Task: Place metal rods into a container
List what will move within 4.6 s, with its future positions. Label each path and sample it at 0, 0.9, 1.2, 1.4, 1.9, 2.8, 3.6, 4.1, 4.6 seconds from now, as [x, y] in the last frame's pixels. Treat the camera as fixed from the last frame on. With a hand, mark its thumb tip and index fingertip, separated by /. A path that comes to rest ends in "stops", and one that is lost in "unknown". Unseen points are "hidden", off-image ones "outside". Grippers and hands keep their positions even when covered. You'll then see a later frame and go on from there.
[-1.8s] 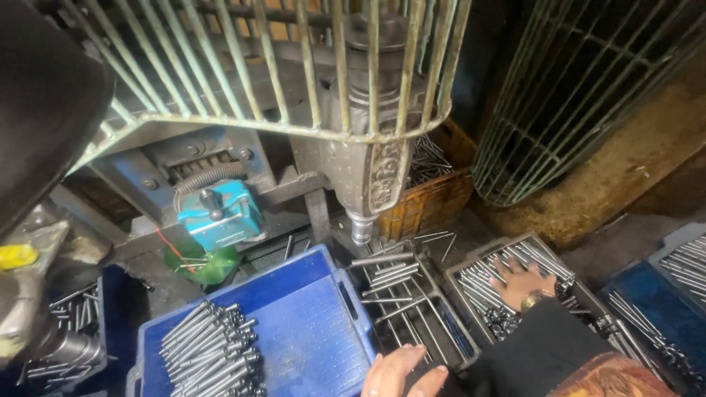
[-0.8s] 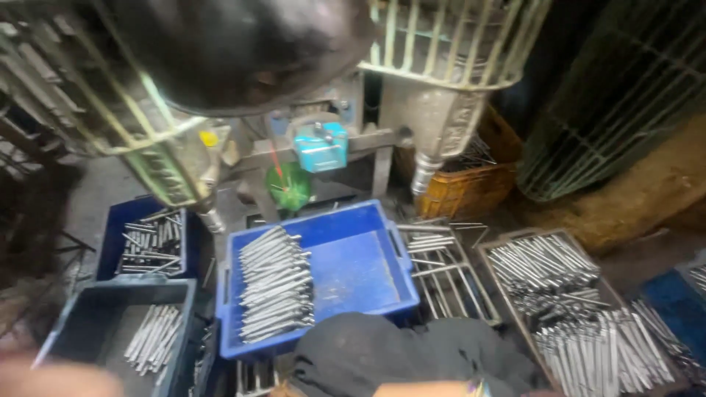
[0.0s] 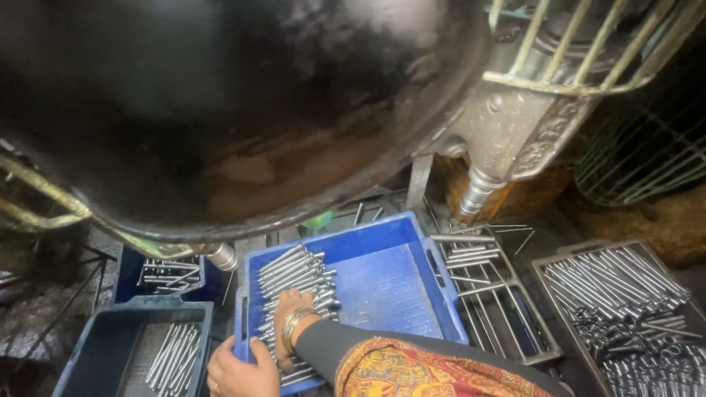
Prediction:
bunch of metal rods: [281, 331] [292, 339] [294, 326] [289, 322] [282, 330] [418, 303] [419, 309] [423, 311] [449, 278]
left hand: [255, 344]/[234, 341] [250, 348]/[234, 344] [255, 367]/[240, 351] [265, 324]/[291, 320] [263, 322]/[267, 310] [369, 304]/[390, 276] [377, 355]/[406, 319] [380, 357]/[412, 320] [426, 265]/[425, 228]
right hand: [293, 371]/[283, 315] [294, 348]/[299, 349] [301, 348]/[307, 332] [299, 344]/[303, 325] [324, 304]/[321, 282] [457, 297]/[450, 297] [477, 355]/[469, 350] [482, 356]/[477, 359] unknown

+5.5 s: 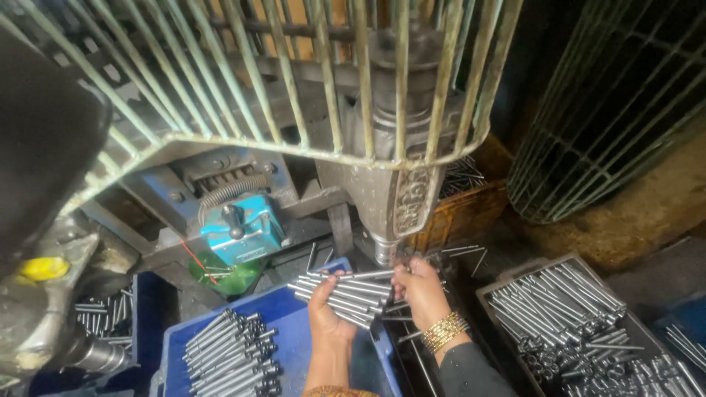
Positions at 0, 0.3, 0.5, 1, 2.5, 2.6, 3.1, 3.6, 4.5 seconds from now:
right hand: [395, 273]/[391, 271] [394, 266]/[395, 271] [392, 262]/[399, 275] [393, 258]/[397, 270] [397, 260]/[402, 271] [397, 258]/[403, 270] [420, 255]/[419, 262] [396, 272]/[399, 270] [399, 264]/[404, 271]

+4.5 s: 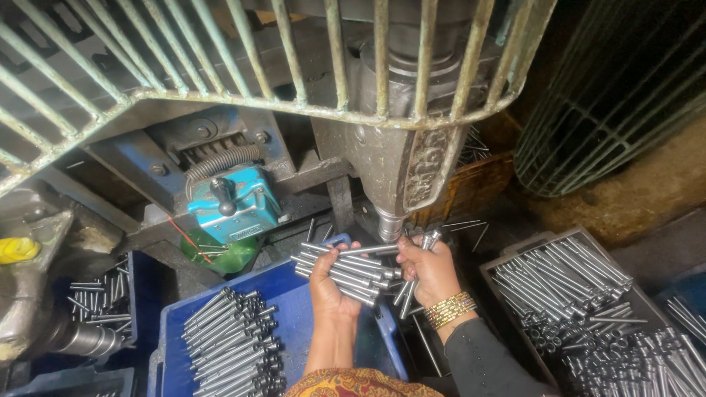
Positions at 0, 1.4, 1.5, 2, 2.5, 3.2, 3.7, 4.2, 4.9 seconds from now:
bunch of metal rods: [415, 272] [419, 271] [419, 271] [444, 264] [417, 269] [416, 267] [414, 271] stops
right hand: [399, 239]/[404, 246] [398, 240]/[408, 243] [398, 239]/[408, 243] [428, 228]/[436, 235] [394, 244]/[405, 243] [395, 245]/[403, 237] [395, 243]/[404, 239] stops

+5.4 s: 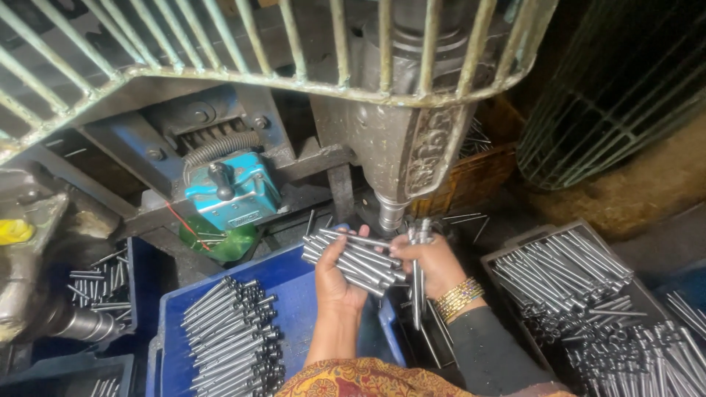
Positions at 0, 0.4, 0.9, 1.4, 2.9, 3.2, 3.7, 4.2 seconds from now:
bunch of metal rods: [353, 260] [354, 265] [355, 266] [352, 268] [337, 262] stops
bunch of metal rods: [419, 272] [418, 264] [419, 263] [424, 249] [416, 262] [413, 265] [413, 264] [419, 259]
left hand: [347, 238]/[344, 230] [347, 236]/[349, 237] [349, 236]/[349, 241] [352, 242]/[346, 241] [342, 240]/[323, 232] [339, 242]/[322, 232] [338, 244]/[324, 239] [342, 240]/[335, 235]
right hand: [382, 248]/[389, 241] [397, 231]/[412, 235] [397, 228]/[406, 237] [415, 228]/[421, 231] [399, 236]/[407, 237] stops

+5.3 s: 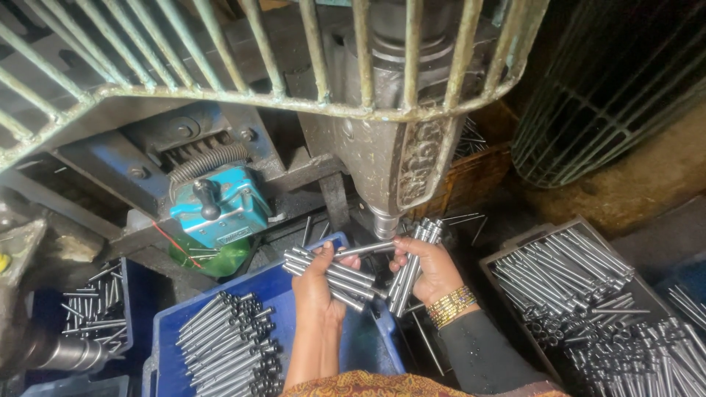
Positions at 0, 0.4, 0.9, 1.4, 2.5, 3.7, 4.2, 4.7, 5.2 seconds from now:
bunch of metal rods: [331, 277] [334, 276] [329, 269] [322, 268] [329, 270] [330, 271] [350, 279] [337, 270] [323, 272]
bunch of metal rods: [413, 265] [418, 256] [416, 264] [406, 262] [408, 259] [407, 258] [409, 260] [391, 275] [413, 257]
left hand: [330, 244]/[329, 250] [335, 253]/[328, 252] [334, 246]/[329, 240] [329, 247]/[320, 243] [337, 248]/[328, 246] [341, 249]/[330, 246] [365, 258]/[360, 256] [333, 238]/[333, 241] [332, 242]/[326, 245]
right hand: [389, 244]/[398, 241] [408, 229]/[412, 232] [393, 241]/[397, 245] [388, 236]/[394, 237] [391, 244]/[398, 240] [389, 242]/[397, 235] [393, 240]/[397, 239] [369, 264]/[372, 248] [391, 251]/[404, 236]

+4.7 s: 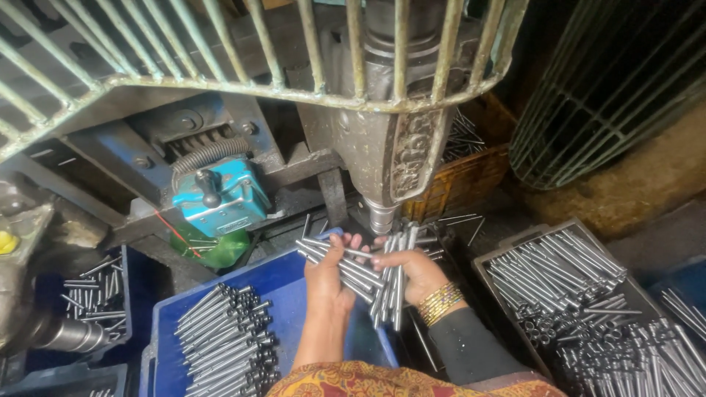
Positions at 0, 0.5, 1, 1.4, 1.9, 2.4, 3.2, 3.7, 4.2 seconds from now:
bunch of metal rods: [341, 267] [327, 269] [328, 268] [328, 270] [339, 263] [326, 266] [325, 266] [324, 268] [326, 274]
bunch of metal rods: [394, 273] [417, 257] [416, 256] [413, 258] [397, 276] [411, 269] [414, 262] stops
left hand: [338, 235]/[337, 239] [336, 239]/[330, 242] [339, 237]/[331, 243] [337, 237]/[331, 243] [349, 245]/[337, 232] [342, 249]/[329, 230] [338, 242]/[328, 234] stops
right hand: [372, 262]/[376, 247] [395, 250]/[408, 236] [395, 245]/[409, 233] [396, 240]/[404, 234] [384, 261]/[380, 252] [393, 250]/[396, 245] [399, 240]/[404, 234] [400, 237]/[402, 229] [404, 237]/[409, 234]

